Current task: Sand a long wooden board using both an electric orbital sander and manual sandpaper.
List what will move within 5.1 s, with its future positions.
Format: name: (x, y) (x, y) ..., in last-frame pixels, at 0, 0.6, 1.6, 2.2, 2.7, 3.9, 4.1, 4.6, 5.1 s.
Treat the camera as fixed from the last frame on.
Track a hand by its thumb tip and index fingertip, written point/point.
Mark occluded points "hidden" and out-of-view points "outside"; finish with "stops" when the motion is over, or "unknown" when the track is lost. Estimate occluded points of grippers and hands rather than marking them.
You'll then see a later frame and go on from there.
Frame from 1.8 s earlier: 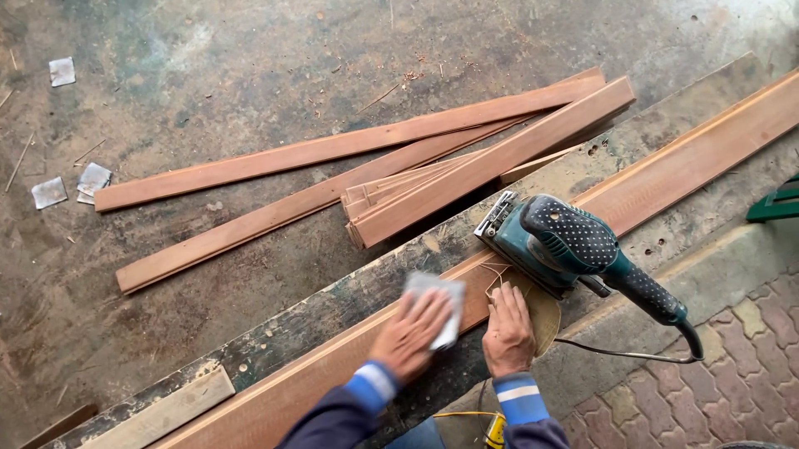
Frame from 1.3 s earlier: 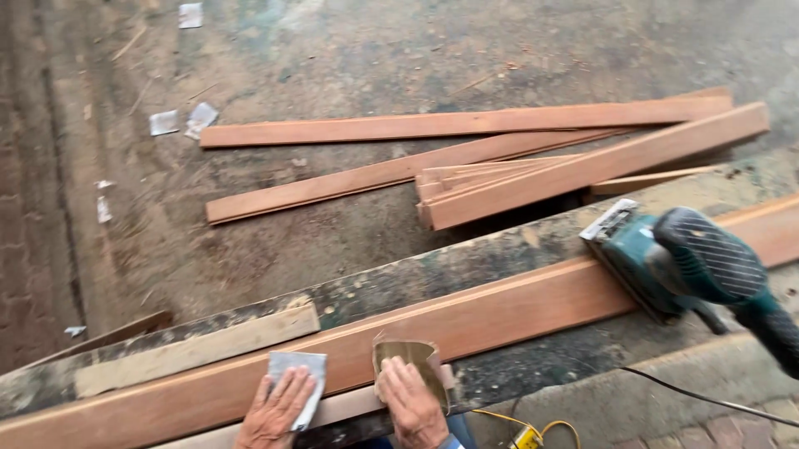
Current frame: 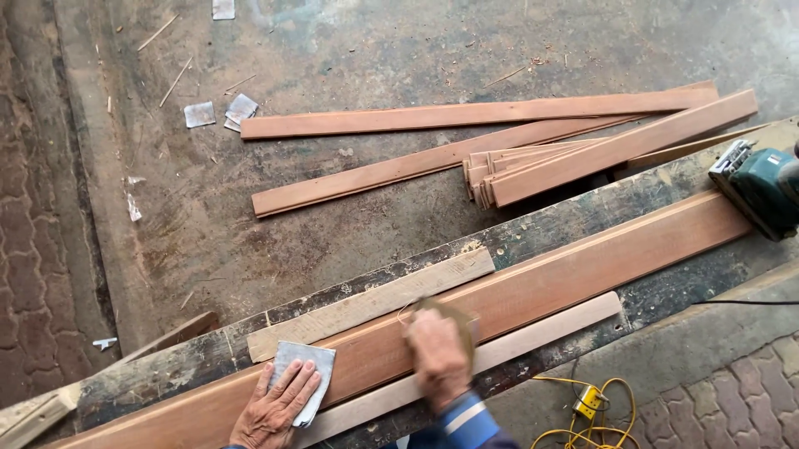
light grey folded sandpaper: (305, 372) (301, 369) (289, 373) (286, 363) (315, 364) (172, 416) (170, 418) stops
brown folded sandpaper: (443, 328) (470, 322) (513, 309) (627, 268) (438, 334) (355, 391) (467, 347) (364, 374) (380, 364)
left hand: (299, 405)/(315, 371) (295, 401)/(312, 371) (304, 389)/(308, 367) (304, 367)/(311, 347) (316, 403)/(330, 356) outside/(185, 413) outside/(183, 413) stops
right hand: (420, 331)/(421, 319) (432, 310)/(436, 315) (490, 303)/(484, 292) (605, 248)/(606, 236) (421, 354)/(408, 333) (339, 388)/(336, 375) (438, 332)/(438, 324) (354, 389)/(327, 381) (369, 382)/(347, 367)

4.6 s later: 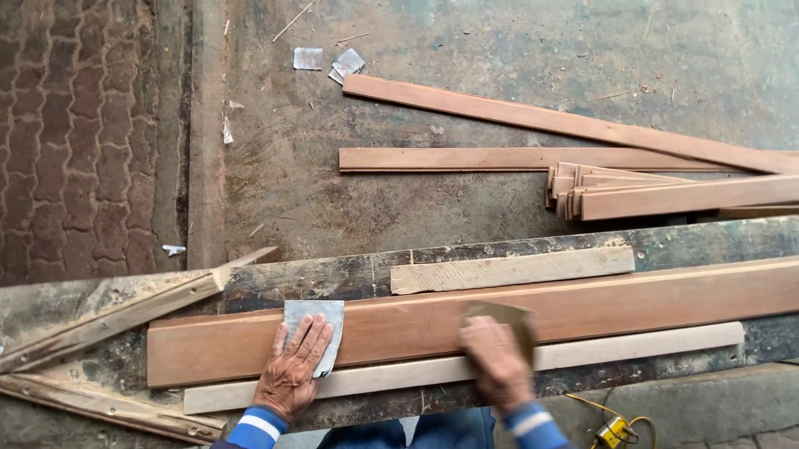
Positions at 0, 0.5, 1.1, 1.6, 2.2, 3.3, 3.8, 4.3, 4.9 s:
light grey folded sandpaper: (313, 329) (312, 329) (330, 322) (563, 309) (693, 292) (589, 328) (513, 337) (385, 352) (319, 351)
brown folded sandpaper: (501, 332) (514, 327) (570, 306) (652, 296) outside outside (711, 263) (511, 304) (474, 312)
left hand: (307, 365)/(328, 325) (307, 363)/(329, 323) (337, 361)/(353, 320) (554, 339)/(577, 308) (686, 325)/(714, 288) (619, 341)/(603, 314) (543, 339)/(525, 321) (416, 341)/(389, 332) (354, 341)/(323, 335)
right hand: (485, 344)/(464, 329) (495, 342)/(482, 321) (552, 319)/(540, 295) (628, 309)/(625, 285) (786, 287)/(784, 272) (782, 298)/(770, 280) (701, 294)/(682, 283) (523, 329)/(491, 329) (491, 341)/(458, 342)

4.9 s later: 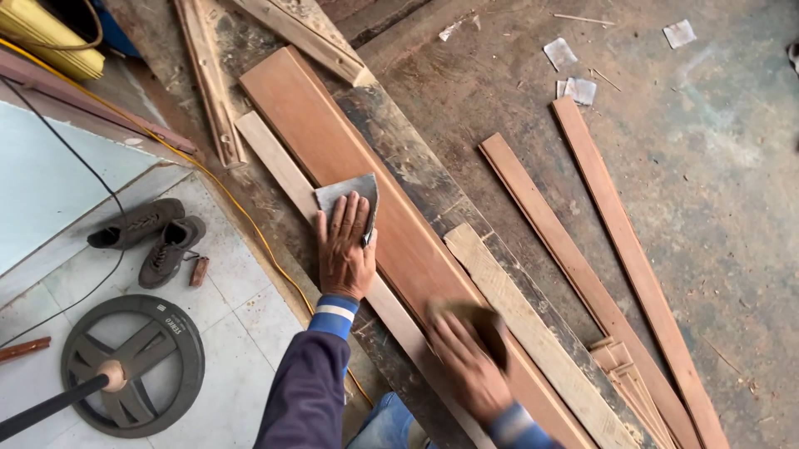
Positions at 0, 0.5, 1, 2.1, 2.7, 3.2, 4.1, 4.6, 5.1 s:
light grey folded sandpaper: (348, 205) (347, 200) (349, 202) (348, 200) (516, 386) outside outside outside (357, 200)
brown folded sandpaper: (469, 331) (504, 380) (524, 381) (472, 292) outside outside outside outside (488, 347)
left hand: (374, 232)/(364, 199) (370, 233)/(360, 196) (372, 234)/(361, 198) (372, 227)/(362, 195) (527, 433)/(538, 394) outside outside outside (378, 232)/(374, 195)
right hand: (451, 364)/(433, 332) (478, 405)/(465, 380) (501, 402)/(488, 381) (442, 314)/(437, 285) outside outside outside outside (458, 368)/(455, 343)

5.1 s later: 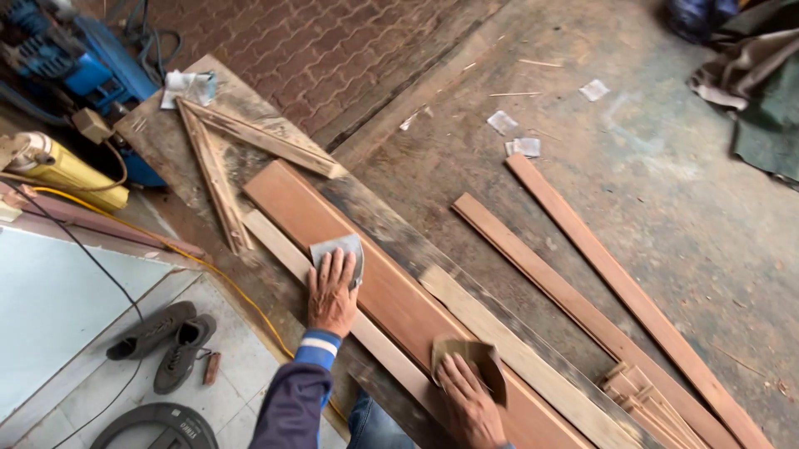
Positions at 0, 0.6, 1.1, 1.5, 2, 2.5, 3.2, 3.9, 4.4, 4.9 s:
light grey folded sandpaper: (337, 259) (250, 175) (241, 168) (241, 168) (256, 175) (354, 261) (360, 260) (480, 370) (431, 325) (430, 323)
brown folded sandpaper: (469, 368) (403, 287) (343, 215) (333, 216) (528, 417) (507, 418) (518, 443) outside outside outside
left hand: (358, 284)/(350, 253) (272, 196)/(257, 171) (260, 185)/(246, 167) (262, 187)/(244, 166) (283, 196)/(268, 170) (346, 298)/(369, 260) (377, 293)/(375, 259) (457, 396)/(497, 374) (434, 362)/(444, 328) (431, 364)/(443, 329)
right hand: (448, 393)/(440, 369) (356, 277)/(352, 261) (299, 209)/(289, 184) (283, 209)/(275, 185) (471, 400)/(480, 377) (470, 390)/(481, 368) (509, 442)/(511, 405) outside outside outside

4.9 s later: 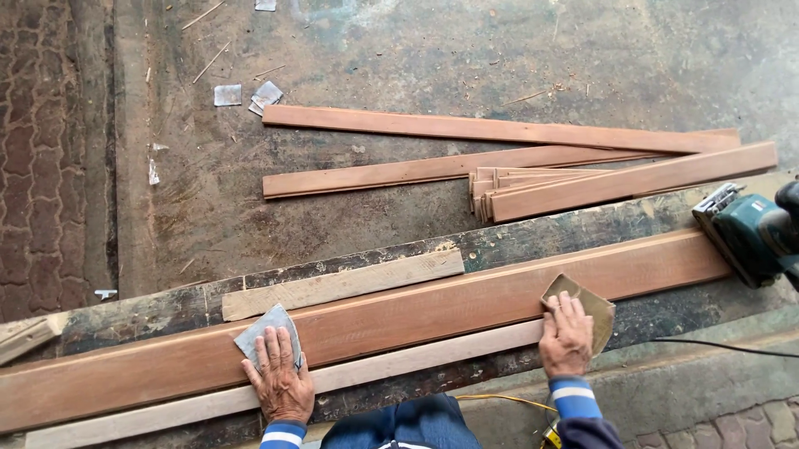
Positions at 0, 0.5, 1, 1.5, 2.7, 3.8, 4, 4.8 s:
teal electric orbital sander: (753, 237) (753, 237) (753, 237) (753, 237) (753, 237) (736, 234) (795, 225) outside
light grey folded sandpaper: (268, 337) (268, 335) (317, 325) (523, 278) (467, 292) (540, 285) (542, 290) (591, 282)
brown folded sandpaper: (579, 314) (561, 314) (506, 301) (594, 304) (506, 295) (563, 271) stops
left hand: (304, 358)/(281, 329) (303, 357)/(280, 328) (345, 343)/(328, 318) (528, 308)/(538, 272) (490, 320)/(481, 284) (550, 299)/(557, 280) (553, 310)/(561, 282) (592, 306)/(607, 280)
right hand: (547, 314)/(551, 297) (534, 319)/(530, 306) (515, 325)/(507, 303) (613, 307)/(606, 287) (528, 319)/(516, 301) outside outside outside

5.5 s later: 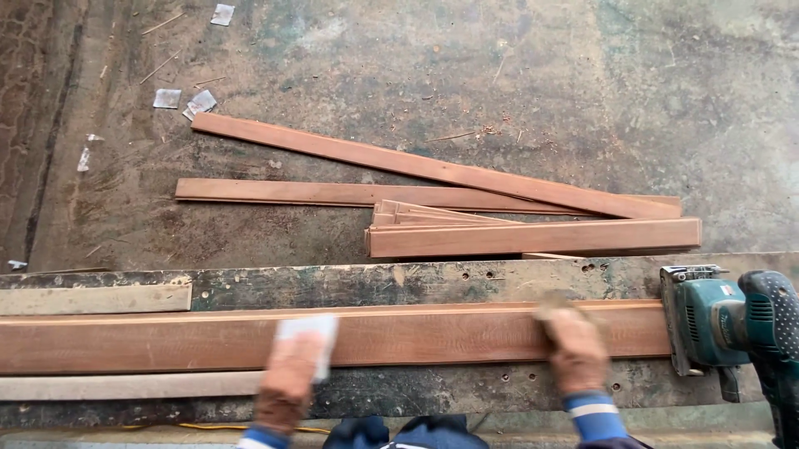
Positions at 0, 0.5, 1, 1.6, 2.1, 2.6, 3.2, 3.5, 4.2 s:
light grey folded sandpaper: (306, 343) (254, 323) (255, 319) (254, 316) (254, 317) (254, 317) (252, 320) stops
brown folded sandpaper: (568, 322) (425, 337) (460, 350) (579, 362) (573, 363) (580, 352) (545, 332) (378, 326) (508, 327)
left hand: (300, 362)/(317, 337) (273, 354)/(267, 314) (266, 356)/(268, 312) (272, 348)/(268, 312) (268, 350)/(267, 312) (271, 351)/(268, 310) (270, 347)/(267, 310) (269, 351)/(265, 313) (282, 349)/(270, 313)
right hand: (568, 327)/(550, 311) (420, 340)/(417, 325) (438, 351)/(448, 339) (549, 350)/(563, 344) (541, 348)/(547, 344) (548, 336)/(556, 335) (510, 325)/(518, 315) (354, 338)/(336, 331) (460, 332)/(458, 318)

